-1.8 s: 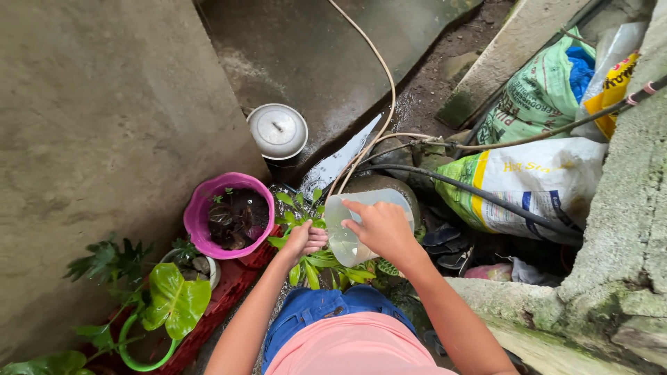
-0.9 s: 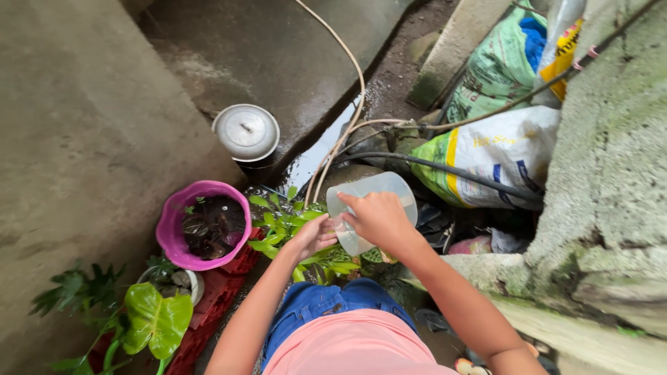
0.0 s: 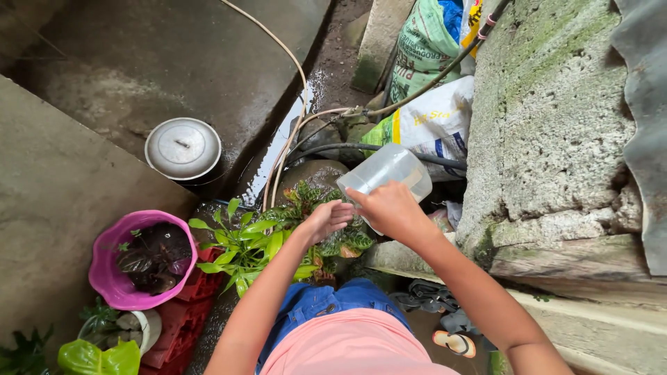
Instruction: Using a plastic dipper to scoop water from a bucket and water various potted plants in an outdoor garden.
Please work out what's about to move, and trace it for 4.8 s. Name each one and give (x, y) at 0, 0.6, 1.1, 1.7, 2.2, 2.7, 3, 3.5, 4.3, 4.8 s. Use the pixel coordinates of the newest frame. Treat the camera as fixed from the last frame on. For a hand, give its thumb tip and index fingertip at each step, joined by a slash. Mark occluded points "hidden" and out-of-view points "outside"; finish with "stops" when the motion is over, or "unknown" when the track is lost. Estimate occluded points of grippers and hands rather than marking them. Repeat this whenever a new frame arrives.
translucent plastic dipper: (385, 185) (367, 192) (289, 236) outside outside outside outside outside outside outside
left hand: (338, 199)/(353, 207) (313, 194)/(324, 190) (246, 244)/(246, 234) outside outside outside outside outside outside outside
right hand: (358, 213)/(350, 192) (358, 199)/(359, 177) (310, 224)/(303, 202) outside outside outside outside outside outside outside

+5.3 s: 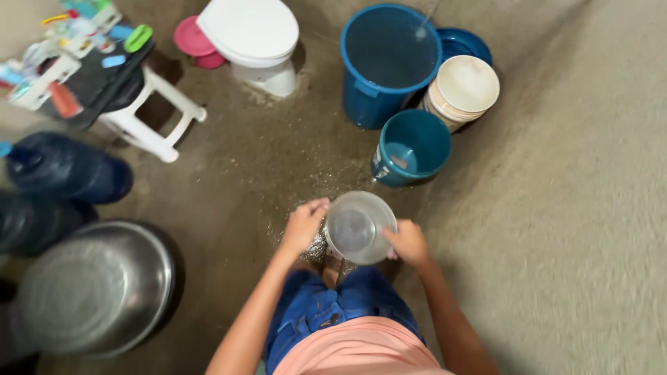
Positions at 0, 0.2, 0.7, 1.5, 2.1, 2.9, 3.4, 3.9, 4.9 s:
translucent plastic dipper: (361, 227) (358, 168) (360, 79) (409, 32) (419, 42) (386, 67) (397, 51) (395, 67) (278, 260)
left hand: (324, 206)/(325, 200) (327, 142)/(328, 141) (340, 61)/(342, 59) (389, 21)/(403, 16) (396, 34)/(415, 25) (384, 51)/(396, 54) (404, 32)/(413, 39) (420, 50)/(425, 64) (314, 260)/(312, 279)
right hand: (384, 229)/(383, 236) (380, 172)/(378, 172) (383, 83)/(387, 77) (416, 49)/(428, 33) (417, 66)/(427, 45) (398, 78)/(402, 77) (403, 66)/(408, 71) (385, 84)/(396, 95) (245, 264)/(255, 282)

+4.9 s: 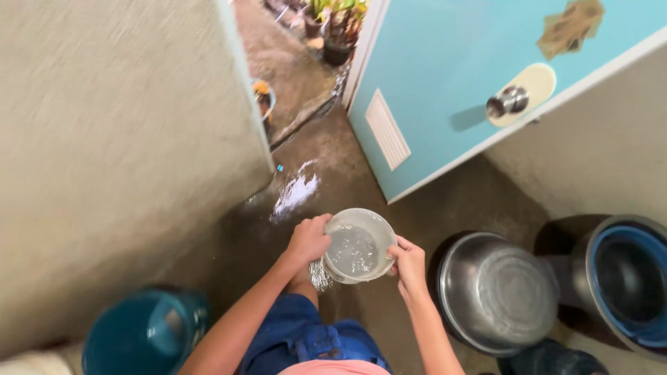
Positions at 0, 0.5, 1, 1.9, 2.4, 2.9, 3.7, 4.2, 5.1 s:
translucent plastic dipper: (357, 246) (360, 98) outside outside outside outside outside outside outside
left hand: (325, 233)/(332, 217) (328, 85)/(335, 72) outside outside outside outside outside outside outside
right hand: (388, 253)/(382, 234) (387, 103)/(391, 97) outside outside outside outside outside outside outside

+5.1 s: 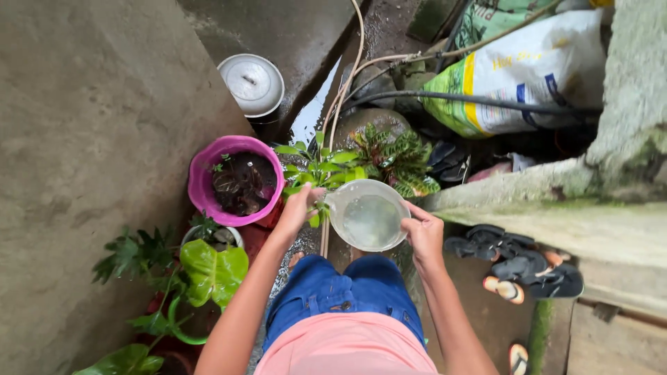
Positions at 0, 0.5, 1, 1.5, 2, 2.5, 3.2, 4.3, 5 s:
translucent plastic dipper: (369, 216) (389, 177) (374, 159) (379, 167) (435, 188) (485, 195) (471, 182) (375, 163) (411, 168)
left hand: (306, 184)/(323, 190) (322, 162)/(335, 164) (310, 152)/(322, 158) (323, 136)/(337, 152) (392, 145)/(396, 157) (445, 143)/(442, 161) (420, 145)/(414, 148) (320, 157)/(317, 160) (361, 164)/(364, 164)
right hand: (402, 224)/(400, 201) (425, 175)/(417, 153) (409, 155)/(400, 135) (414, 173)/(412, 151) (468, 201)/(471, 182) (517, 210)/(524, 192) (506, 190)/(507, 170) (408, 155)/(399, 134) (443, 164)/(438, 143)

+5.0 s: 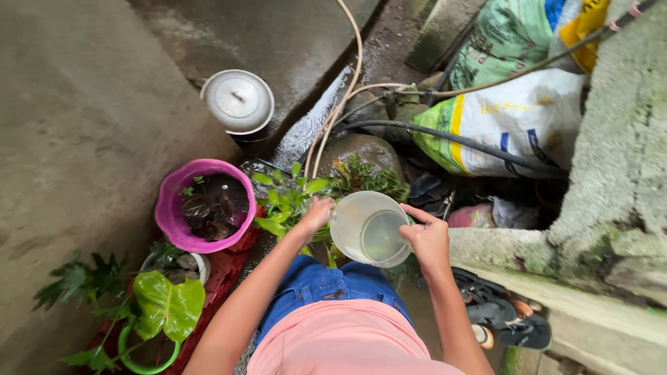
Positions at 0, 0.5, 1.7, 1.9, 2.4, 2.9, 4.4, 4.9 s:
translucent plastic dipper: (371, 229) (428, 236) (405, 229) (378, 228) (336, 234) (345, 248) (463, 217) (431, 209)
left hand: (332, 205)/(337, 204) (381, 219)/(387, 218) (354, 212)/(355, 201) (329, 210)/(334, 202) (292, 215)/(299, 210) (301, 218)/(311, 217) (400, 206)/(404, 197) (376, 203)/(378, 197)
right hand: (402, 230)/(401, 206) (460, 246)/(465, 224) (437, 228)/(431, 204) (410, 221)/(401, 197) (367, 225)/(358, 198) (375, 244)/(372, 218) (495, 216)/(495, 194) (458, 200)/(451, 177)

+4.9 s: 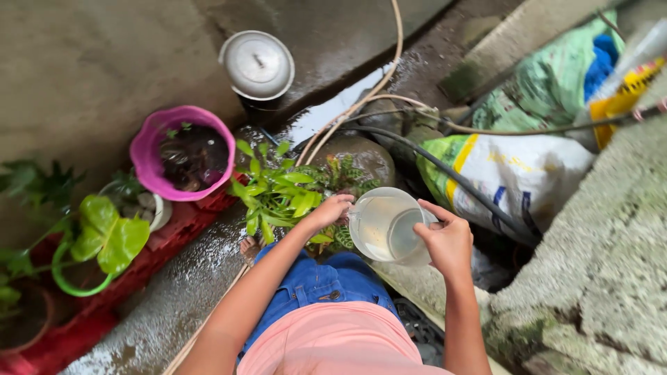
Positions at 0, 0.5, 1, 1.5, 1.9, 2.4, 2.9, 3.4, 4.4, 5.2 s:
translucent plastic dipper: (390, 226) (320, 215) (273, 204) (286, 202) (310, 210) (369, 224) (408, 243) (418, 239) (313, 208) (275, 201)
left hand: (350, 206)/(355, 200) (291, 198)/(295, 189) (250, 185)/(261, 193) (258, 184)/(268, 188) (279, 182)/(288, 186) (333, 178)/(337, 196) (374, 204)/(371, 215) (377, 197)/(372, 201) (289, 179)/(297, 192) (250, 176)/(264, 186)
right hand: (418, 227)/(421, 202) (345, 209)/(343, 181) (296, 197)/(298, 168) (309, 195)/(311, 168) (335, 204)/(337, 176) (395, 224)/(400, 199) (432, 244)/(441, 225) (435, 234)/(447, 219) (319, 194)/(329, 172) (279, 186)/(292, 164)

